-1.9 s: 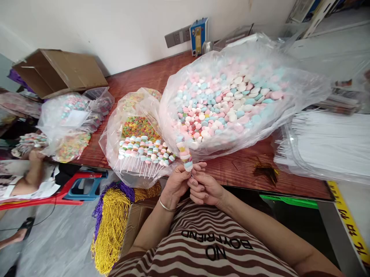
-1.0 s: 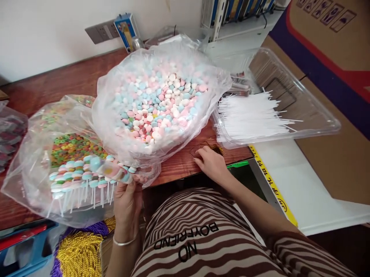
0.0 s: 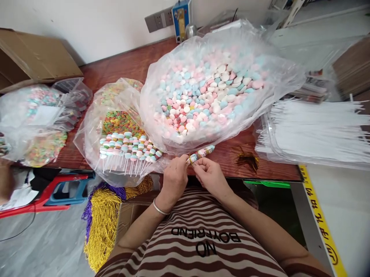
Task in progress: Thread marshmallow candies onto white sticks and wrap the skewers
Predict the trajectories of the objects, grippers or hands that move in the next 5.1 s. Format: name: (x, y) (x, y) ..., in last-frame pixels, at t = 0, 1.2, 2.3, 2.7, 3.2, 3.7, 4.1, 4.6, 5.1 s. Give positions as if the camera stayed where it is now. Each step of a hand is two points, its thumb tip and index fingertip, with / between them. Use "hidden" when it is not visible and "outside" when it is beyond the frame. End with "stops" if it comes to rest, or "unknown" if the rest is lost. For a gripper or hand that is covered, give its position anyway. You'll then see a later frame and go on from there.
wrapped marshmallow skewer: (201, 154) (200, 149) (129, 197) (140, 221) hidden hidden hidden hidden hidden
clear printed candy wrapper: hidden hidden hidden hidden hidden hidden hidden (350, 22) (190, 142)
left hand: (188, 163)/(190, 157) (187, 160)/(186, 158) (148, 177)/(149, 159) (139, 202)/(135, 174) unknown
right hand: (190, 162)/(195, 169) (187, 162)/(189, 164) (150, 200)/(153, 203) (136, 201)/(137, 203) (193, 174)/(191, 171) (301, 105)/(289, 110) (276, 85)/(284, 77) (320, 44)/(310, 60) (192, 161)/(192, 155)

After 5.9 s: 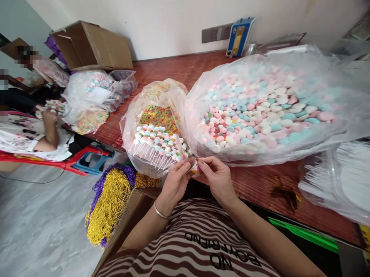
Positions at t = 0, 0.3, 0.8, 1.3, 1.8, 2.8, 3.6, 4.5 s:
clear printed candy wrapper: (194, 166) (177, 172) (133, 170) (158, 154) (169, 155) (194, 167) (181, 156) (181, 157)
marshmallow skewer on white stick: hidden hidden (161, 143) (184, 160) (191, 175) (219, 145) (214, 173) (206, 180)
left hand: (189, 164)/(191, 160) (172, 166)/(173, 165) (147, 163)/(148, 167) (164, 152)/(165, 159) (177, 153)/(176, 158) (200, 165)/(198, 165) (185, 155)/(182, 155) (187, 155)/(186, 158)
right hand: (198, 162)/(198, 163) (180, 165)/(180, 170) (157, 145)/(158, 147) (191, 176)/(190, 183) (205, 187)/(199, 190) (208, 168)/(208, 167) (226, 189)/(221, 193) (222, 193)/(217, 198)

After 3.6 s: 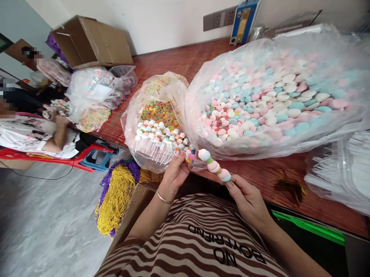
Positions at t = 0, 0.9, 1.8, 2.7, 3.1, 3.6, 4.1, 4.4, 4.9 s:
clear printed candy wrapper: (182, 151) (183, 151) (181, 149) (184, 149) (183, 146) (186, 146) (187, 143) (188, 142) (192, 149)
marshmallow skewer on white stick: (215, 167) (207, 174) (210, 175) (209, 169) (210, 164) (206, 166) (207, 162) stops
left hand: (186, 149)/(184, 150) (188, 150)/(188, 152) (185, 149)/(185, 152) (187, 151)/(187, 153) (193, 147)/(191, 154) (193, 148)/(191, 150) (197, 146)/(194, 151) (198, 149)/(197, 151) (202, 158)/(204, 154)
right hand: (227, 182)/(223, 187) (223, 186)/(219, 191) (227, 187)/(219, 190) (227, 181)/(224, 189) (226, 179)/(223, 182) (219, 176)/(217, 187) (219, 175)/(215, 181) (218, 173)/(218, 182) (216, 170)/(213, 179)

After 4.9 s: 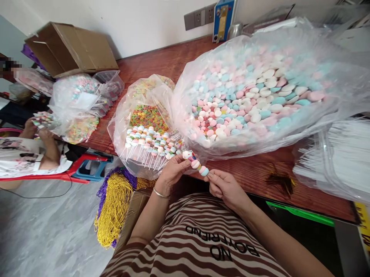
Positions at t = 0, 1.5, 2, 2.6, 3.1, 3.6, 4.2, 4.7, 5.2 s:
clear printed candy wrapper: (182, 154) (180, 152) (177, 145) (179, 151) (180, 152) (182, 151) (181, 150) (187, 145) (186, 154)
marshmallow skewer on white stick: (196, 164) (192, 161) (192, 163) (186, 158) (187, 161) (188, 155) (186, 158) (190, 148) (190, 157)
left hand: (192, 162)/(194, 157) (185, 141)/(189, 144) (182, 143)/(188, 150) (178, 138)/(181, 137) (166, 139)/(181, 143) (181, 137)/(190, 140) (168, 135)/(180, 141) (184, 137)/(195, 138) (182, 134)/(188, 139)
right hand: (208, 173)/(206, 182) (204, 174)/(202, 170) (206, 175)/(204, 186) (203, 172)/(199, 167) (201, 175)/(199, 185) (201, 169)/(198, 166) (198, 174)/(197, 184) (204, 163)/(201, 166) (202, 168)/(201, 176)

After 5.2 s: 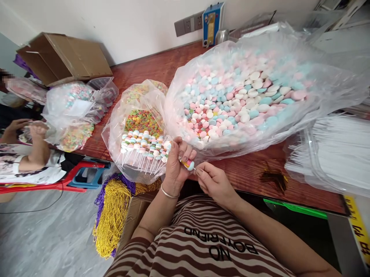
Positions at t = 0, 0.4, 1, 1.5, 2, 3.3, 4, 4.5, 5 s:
clear printed candy wrapper: (180, 156) (181, 151) (191, 144) (191, 145) (191, 145) (174, 153) (172, 151) (172, 156) (171, 157)
marshmallow skewer on white stick: (183, 159) (184, 154) (193, 146) (192, 147) (192, 147) (176, 156) (177, 154) (176, 159) (175, 159)
left hand: (174, 137)/(181, 141) (187, 138)/(190, 146) (197, 160)/(195, 155) (193, 162)/(193, 158) (194, 164)/(193, 162) (179, 150)/(179, 146) (195, 158)/(193, 156) (171, 146)/(172, 147) (176, 149)/(181, 150)
right hand: (196, 170)/(196, 177) (196, 166)/(198, 171) (204, 158)/(204, 166) (197, 162)/(197, 168) (196, 161)/(197, 167) (194, 170)/(193, 170) (193, 167)/(196, 175) (193, 173)/(190, 175) (191, 170)/(191, 177)

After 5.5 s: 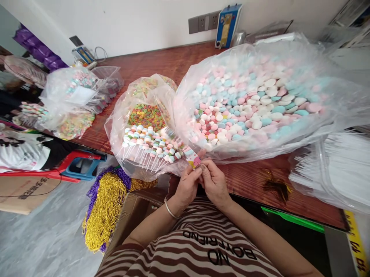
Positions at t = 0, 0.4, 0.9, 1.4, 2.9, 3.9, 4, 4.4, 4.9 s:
clear printed candy wrapper: (186, 152) (178, 147) (184, 153) (188, 148) (204, 154) (241, 173) (241, 175) (245, 196) (242, 211)
marshmallow skewer on white stick: (188, 154) (180, 150) (186, 154) (189, 150) (205, 157) (239, 174) (239, 175) (243, 194) (240, 210)
left hand: (201, 167)/(204, 159) (196, 160)/(200, 159) (204, 165)/(204, 159) (201, 164)/(206, 162) (215, 172)/(212, 174) (231, 177)/(235, 183) (230, 177)/(236, 183) (222, 179)/(232, 183) (217, 188)/(228, 189)
right hand: (201, 166)/(197, 171) (199, 172)/(195, 174) (203, 159)/(203, 170) (202, 164)/(202, 172) (272, 167)/(264, 165) (243, 180)/(231, 182) (237, 185)/(230, 189) (235, 183)/(230, 191) (232, 188)/(227, 189)

